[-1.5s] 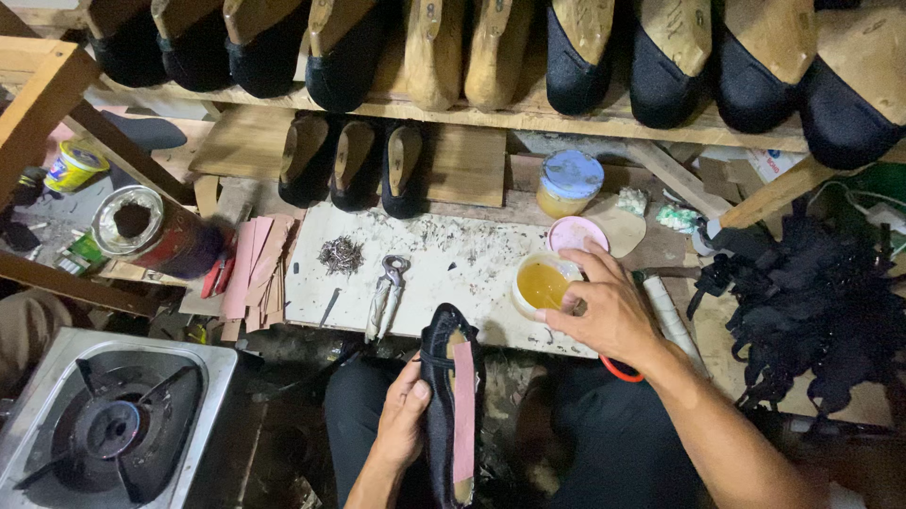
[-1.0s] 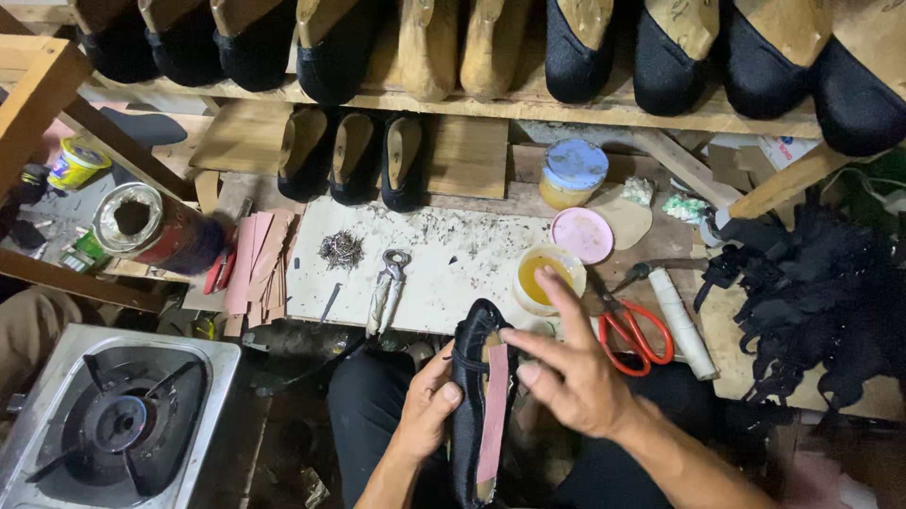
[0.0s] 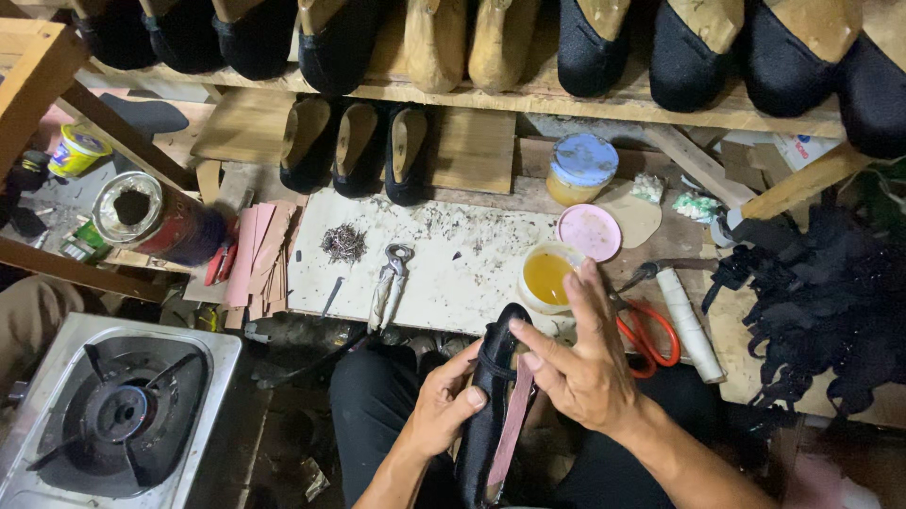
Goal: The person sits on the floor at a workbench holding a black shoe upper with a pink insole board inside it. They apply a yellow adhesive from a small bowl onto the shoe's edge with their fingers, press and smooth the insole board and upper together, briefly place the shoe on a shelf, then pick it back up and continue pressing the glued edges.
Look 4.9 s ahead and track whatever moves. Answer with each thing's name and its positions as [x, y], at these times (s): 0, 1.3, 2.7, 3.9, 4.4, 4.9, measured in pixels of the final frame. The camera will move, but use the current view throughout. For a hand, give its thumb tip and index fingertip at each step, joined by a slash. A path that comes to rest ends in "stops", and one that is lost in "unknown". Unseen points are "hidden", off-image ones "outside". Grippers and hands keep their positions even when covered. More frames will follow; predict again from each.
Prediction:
black shoe with pink insole strip: [494, 407] [484, 394] [499, 408] [471, 409] [497, 410] [494, 412]
left hand: [483, 394]/[496, 340] [456, 364]/[471, 330] [480, 390]/[495, 340] [444, 383]/[460, 352] [479, 393]/[491, 349] [479, 384]/[492, 350]
right hand: [529, 353]/[513, 326] [540, 308]/[547, 278] [523, 359]/[505, 337] [551, 304]/[569, 304] [520, 370]/[502, 339] [525, 367]/[509, 345]

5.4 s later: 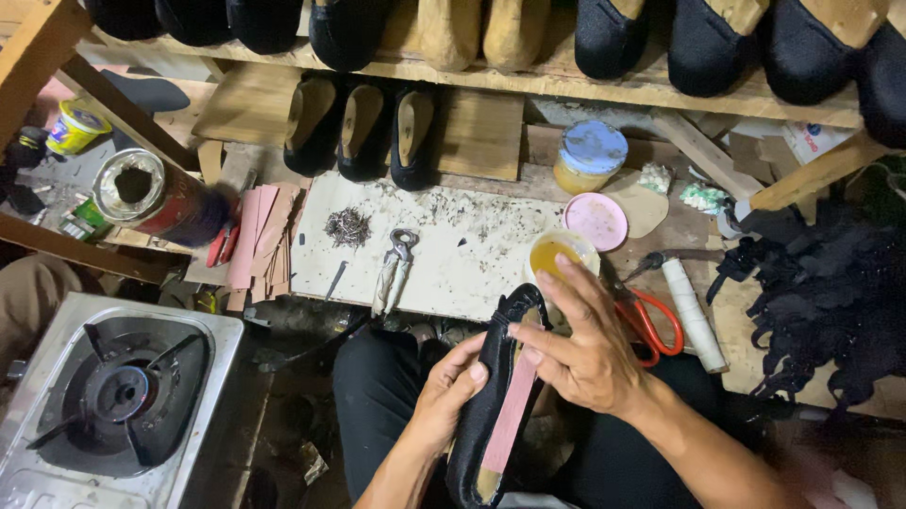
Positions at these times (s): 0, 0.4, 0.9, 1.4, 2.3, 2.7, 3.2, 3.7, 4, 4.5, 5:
black shoe with pink insole strip: [498, 397] [500, 397] [475, 380] [476, 380] [501, 378] [505, 379] [501, 374] [485, 358] [486, 355] [498, 340] [499, 338]
left hand: [484, 368]/[500, 336] [487, 374]/[498, 335] [444, 352]/[469, 335] [448, 369]/[463, 337] [481, 371]/[495, 331] [485, 376]/[496, 332] [481, 368]/[491, 328] [453, 351]/[473, 321] [460, 355]/[467, 318] [475, 345]/[476, 303] [475, 342]/[474, 299]
right hand: [529, 350]/[512, 328] [527, 353]/[513, 331] [547, 317]/[537, 296] [555, 298]/[571, 286] [533, 365]/[513, 341] [535, 349]/[518, 329] [522, 390]/[504, 365] [542, 297]/[556, 263] [553, 290]/[565, 265] [507, 420]/[491, 373] [511, 419]/[493, 385]

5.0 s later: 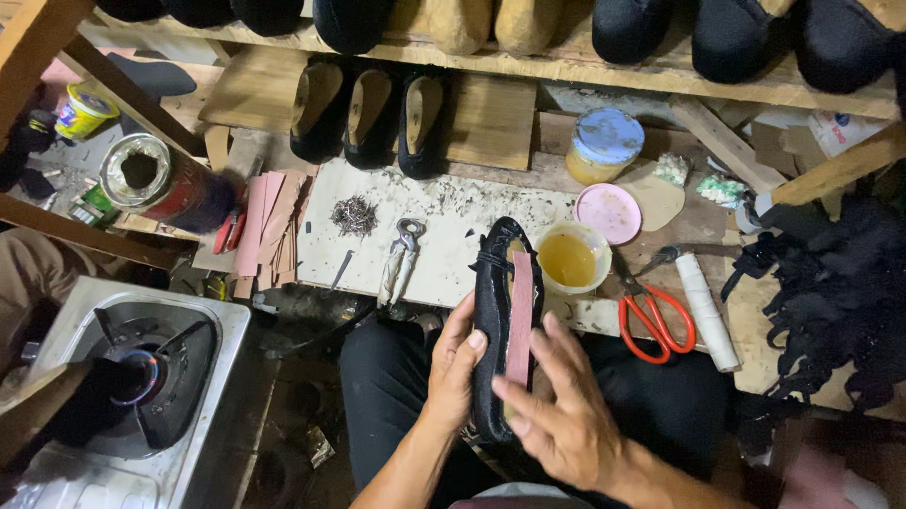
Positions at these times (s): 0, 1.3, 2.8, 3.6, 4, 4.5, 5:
black shoe with pink insole strip: [505, 331] [488, 325] [512, 329] [510, 328] [512, 329] [507, 327] [464, 299]
left hand: [480, 334]/[481, 290] [460, 318]/[471, 287] [489, 318]/[502, 287] [490, 320]/[500, 283] [488, 318]/[503, 285] [479, 313]/[496, 283] [444, 329]/[454, 274]
right hand: [515, 413]/[498, 379] [563, 305]/[574, 302] [522, 426]/[496, 396] [528, 400]/[508, 371] [521, 420]/[498, 391] [522, 446]/[496, 417] [514, 445]/[540, 355]

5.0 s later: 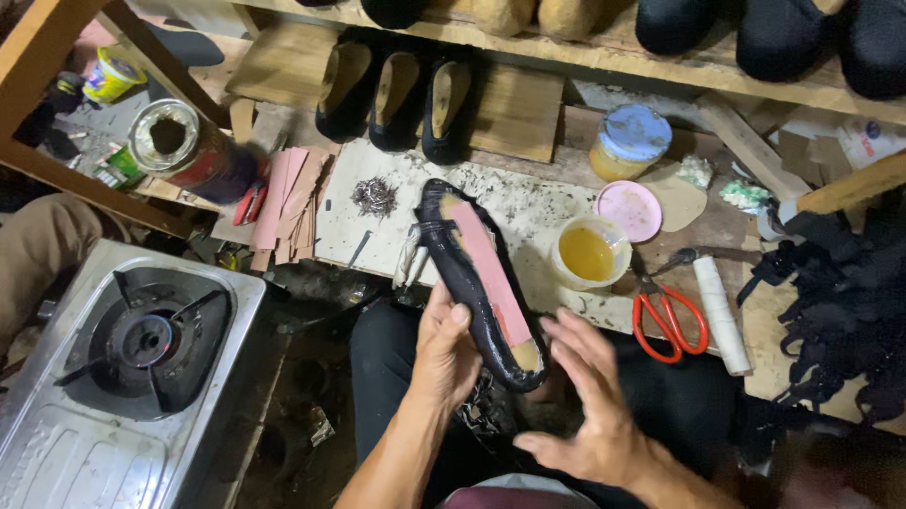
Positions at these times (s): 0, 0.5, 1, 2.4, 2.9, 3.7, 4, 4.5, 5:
black shoe with pink insole strip: [481, 284] [464, 373] [472, 355] [502, 356] [486, 351] [510, 359] [514, 359] [512, 355] [490, 345]
left hand: [461, 311]/[472, 259] [400, 323]/[500, 338] [443, 338]/[466, 301] [479, 340]/[498, 300] [456, 328]/[482, 298] [484, 341]/[508, 301] [484, 341]/[508, 303] [485, 336]/[509, 297] [457, 332]/[480, 294]
right hand: [523, 431]/[556, 343] [568, 330]/[572, 262] [578, 276]/[596, 267] [546, 301]/[539, 271] [565, 274]/[570, 250] [541, 323]/[533, 282] [542, 324]/[527, 299] [537, 340]/[523, 317] [556, 296]/[578, 254]

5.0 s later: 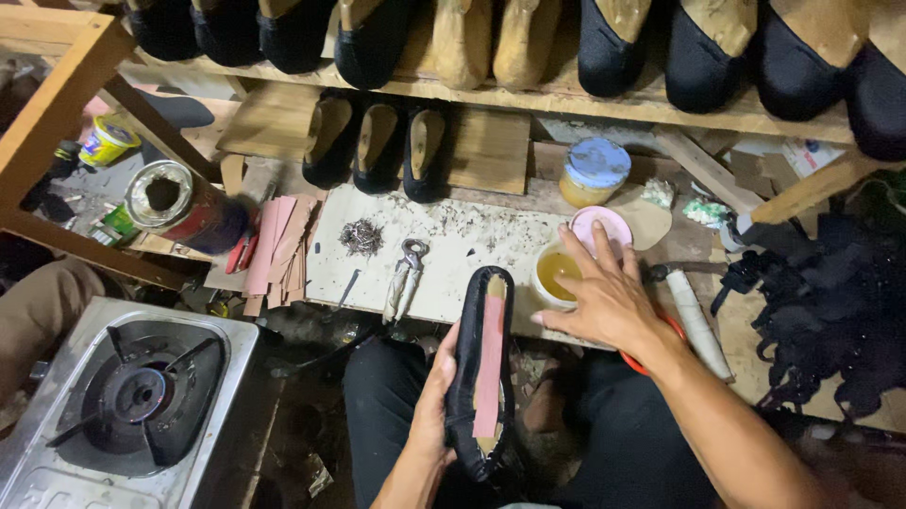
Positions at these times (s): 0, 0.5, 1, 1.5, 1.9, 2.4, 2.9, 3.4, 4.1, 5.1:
black shoe with pink insole strip: [481, 370] [502, 365] [506, 361] [481, 358] [480, 358] [507, 353] [489, 356] [498, 361] [488, 358] [484, 348]
left hand: [447, 359]/[468, 321] [473, 356]/[488, 313] [479, 358]/[492, 311] [450, 348]/[465, 310] [446, 349]/[471, 309] [474, 348]/[488, 302] [455, 348]/[473, 308] [458, 367]/[479, 312] [445, 358]/[471, 312] [448, 336]/[466, 297]
right hand: [542, 318]/[559, 276] [531, 384]/[511, 348] [524, 387]/[502, 353] [545, 313]/[547, 285] [560, 306]/[574, 296] [512, 390]/[498, 343] [542, 342]/[542, 324] [555, 320]/[556, 308] [507, 395]/[496, 358] [546, 336]/[555, 332]

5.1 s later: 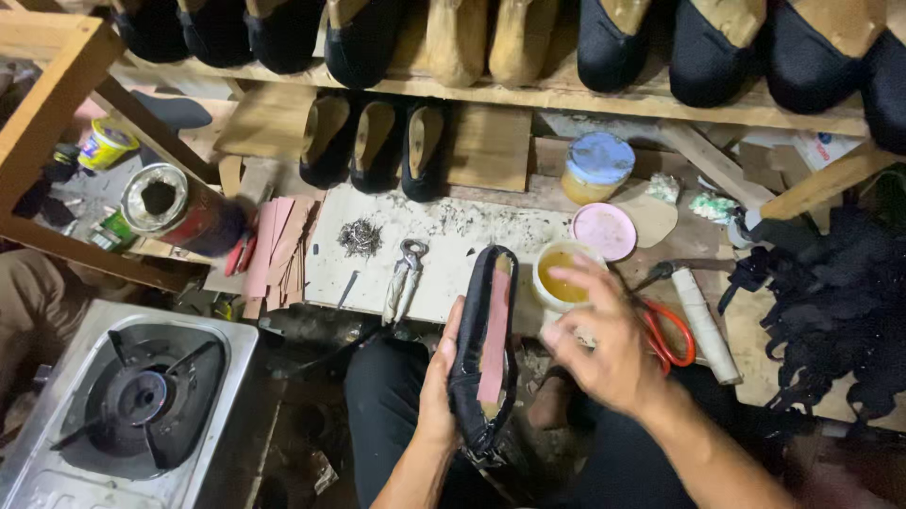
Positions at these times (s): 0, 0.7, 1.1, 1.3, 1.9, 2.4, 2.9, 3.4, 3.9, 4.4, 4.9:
left hand: [447, 340]/[466, 299] [459, 344]/[480, 303] [441, 341]/[469, 300] [438, 341]/[469, 300] [463, 345]/[494, 294] [454, 342]/[484, 298] [436, 343]/[465, 305] [459, 340]/[499, 295] [463, 337]/[496, 298] [455, 334]/[490, 305] [443, 337]/[495, 307]
right hand: [547, 339]/[557, 335] [518, 401]/[504, 375] [548, 318]/[563, 271] [560, 303]/[576, 291] [503, 412]/[481, 379] [524, 403]/[511, 374] [562, 306]/[581, 286] [500, 422]/[479, 386] [501, 421]/[478, 389] [495, 443]/[474, 415] [487, 455]/[465, 431]

